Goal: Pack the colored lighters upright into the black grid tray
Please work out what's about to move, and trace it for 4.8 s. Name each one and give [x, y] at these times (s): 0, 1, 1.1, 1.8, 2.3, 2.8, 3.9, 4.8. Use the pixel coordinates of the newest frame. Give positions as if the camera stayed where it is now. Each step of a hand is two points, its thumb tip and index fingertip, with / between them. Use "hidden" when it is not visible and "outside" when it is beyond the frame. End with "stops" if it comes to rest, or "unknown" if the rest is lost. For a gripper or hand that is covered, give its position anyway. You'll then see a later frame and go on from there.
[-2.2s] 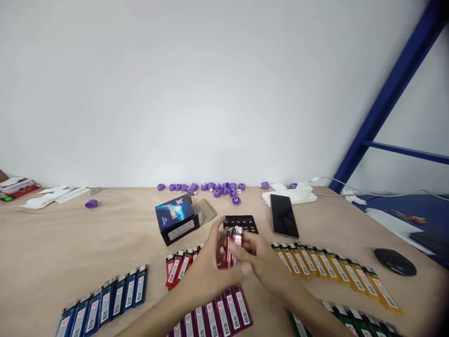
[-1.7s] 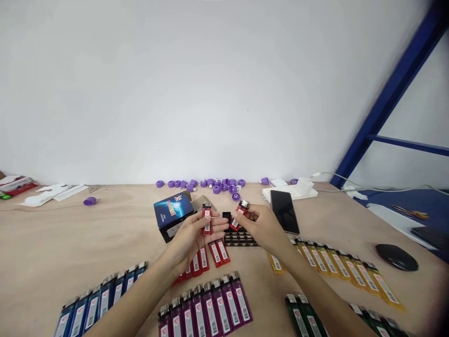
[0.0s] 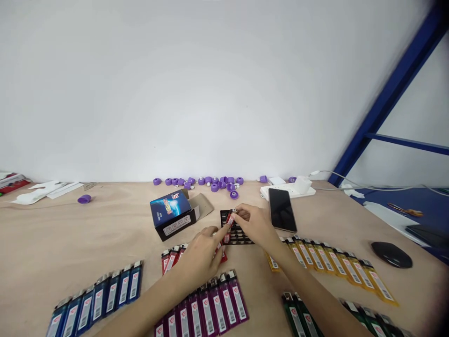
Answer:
red lighter: [229, 222] [225, 232] stops
red lighter: [223, 255] [223, 255] [223, 255] [223, 255] [220, 249] [227, 250] [242, 220] [232, 223]
red lighter: [213, 254] [213, 254] [213, 254] [213, 254] [214, 253] [216, 253] [208, 216] [219, 221]
left hand: [220, 248]/[231, 223] [218, 232]/[224, 238] [219, 231]/[224, 233] [214, 259]/[216, 227] [219, 263]/[223, 224] [223, 269]/[232, 213] [222, 218]/[223, 221] [231, 227]/[224, 232]
right hand: [233, 214]/[232, 217] [234, 228]/[227, 233] [235, 229]/[227, 233] [229, 240]/[232, 240] [228, 239]/[229, 234] [218, 235]/[213, 230] [244, 198]/[243, 214] [233, 223]/[230, 219]

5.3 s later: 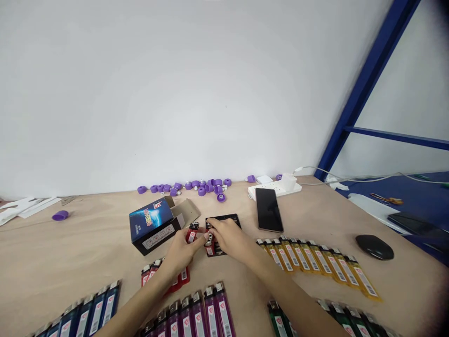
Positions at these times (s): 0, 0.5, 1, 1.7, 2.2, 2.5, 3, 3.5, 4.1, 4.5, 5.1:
red lighter: [192, 233] [194, 236] [196, 238] [215, 226] [209, 231] stops
left hand: [212, 234]/[209, 234] [212, 234]/[207, 240] [199, 245]/[202, 244] [205, 246]/[212, 231] [205, 245]/[213, 237] [205, 245]/[213, 236] [204, 245]/[209, 237] [198, 244]/[201, 231] [178, 293]/[188, 255] [181, 283]/[198, 244] [187, 289]/[200, 245]
right hand: [214, 230]/[207, 231] [222, 238]/[208, 228] [205, 228]/[201, 220] [218, 219]/[215, 219] [214, 225]/[208, 225] [213, 226]/[207, 230] [220, 232]/[208, 234] [219, 231]/[203, 228] [215, 218]/[206, 203] [211, 219]/[206, 201] [213, 215]/[208, 200]

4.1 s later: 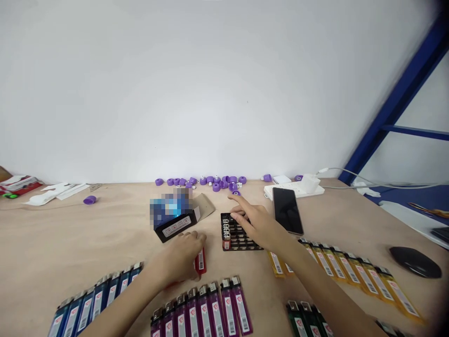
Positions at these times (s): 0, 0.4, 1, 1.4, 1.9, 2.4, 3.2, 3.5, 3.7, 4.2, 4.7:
red lighter: [201, 260] [201, 260] [209, 258] [205, 257] [203, 260] [206, 247] [255, 223] [244, 232] [233, 255] [238, 209] [233, 221]
red lighter: hidden hidden [203, 262] [201, 260] [199, 261] [198, 251] [247, 219] [234, 228] [220, 255] [204, 221] [215, 240]
left hand: [196, 281]/[205, 246] [199, 272]/[214, 237] [205, 278]/[216, 238] [200, 272]/[215, 241] [196, 271]/[216, 240] [193, 262]/[218, 218] [224, 247]/[215, 201] [240, 251]/[238, 248] [234, 245]/[238, 259] [216, 219]/[219, 224] [224, 240]/[228, 221]
right hand: [235, 213]/[226, 197] [232, 213]/[226, 195] [234, 209]/[228, 194] [233, 210]/[228, 194] [233, 211]/[227, 194] [224, 216]/[226, 224] [241, 190]/[236, 208] [231, 199]/[225, 211] [212, 219]/[205, 233] [242, 199]/[242, 205] [236, 214]/[234, 217]

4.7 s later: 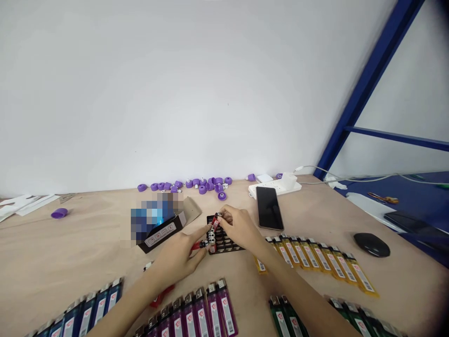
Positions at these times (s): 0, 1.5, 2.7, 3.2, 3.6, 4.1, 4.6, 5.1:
red lighter: [199, 245] [199, 255] [214, 219] [210, 222] stops
red lighter: hidden hidden hidden hidden [162, 276] [161, 272] [168, 268] [175, 250]
left hand: [208, 244]/[212, 224] [193, 258]/[207, 222] [207, 254]/[216, 222] [192, 252]/[201, 217] [152, 296]/[171, 260] [154, 276]/[163, 260] [170, 267]/[169, 255] [174, 262]/[184, 246]
right hand: [220, 217]/[218, 219] [222, 224]/[213, 227] [215, 214]/[212, 219] [217, 222]/[210, 224] [218, 207]/[210, 200] [215, 211]/[207, 201] [219, 213]/[210, 202] [213, 215]/[204, 207]

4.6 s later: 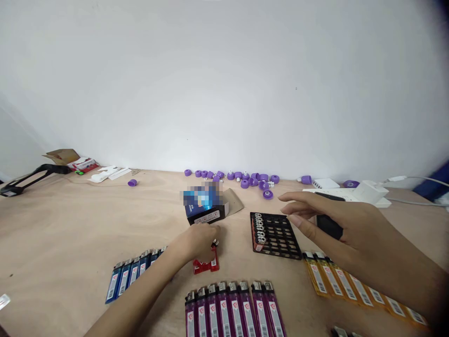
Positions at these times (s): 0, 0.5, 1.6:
red lighter: [213, 252] [222, 238] [272, 200]
left hand: [215, 251]/[214, 240] [222, 249]/[230, 236] [243, 225]/[256, 207]
right hand: [293, 216]/[278, 200] [283, 217]/[269, 205] [280, 201]/[280, 200]

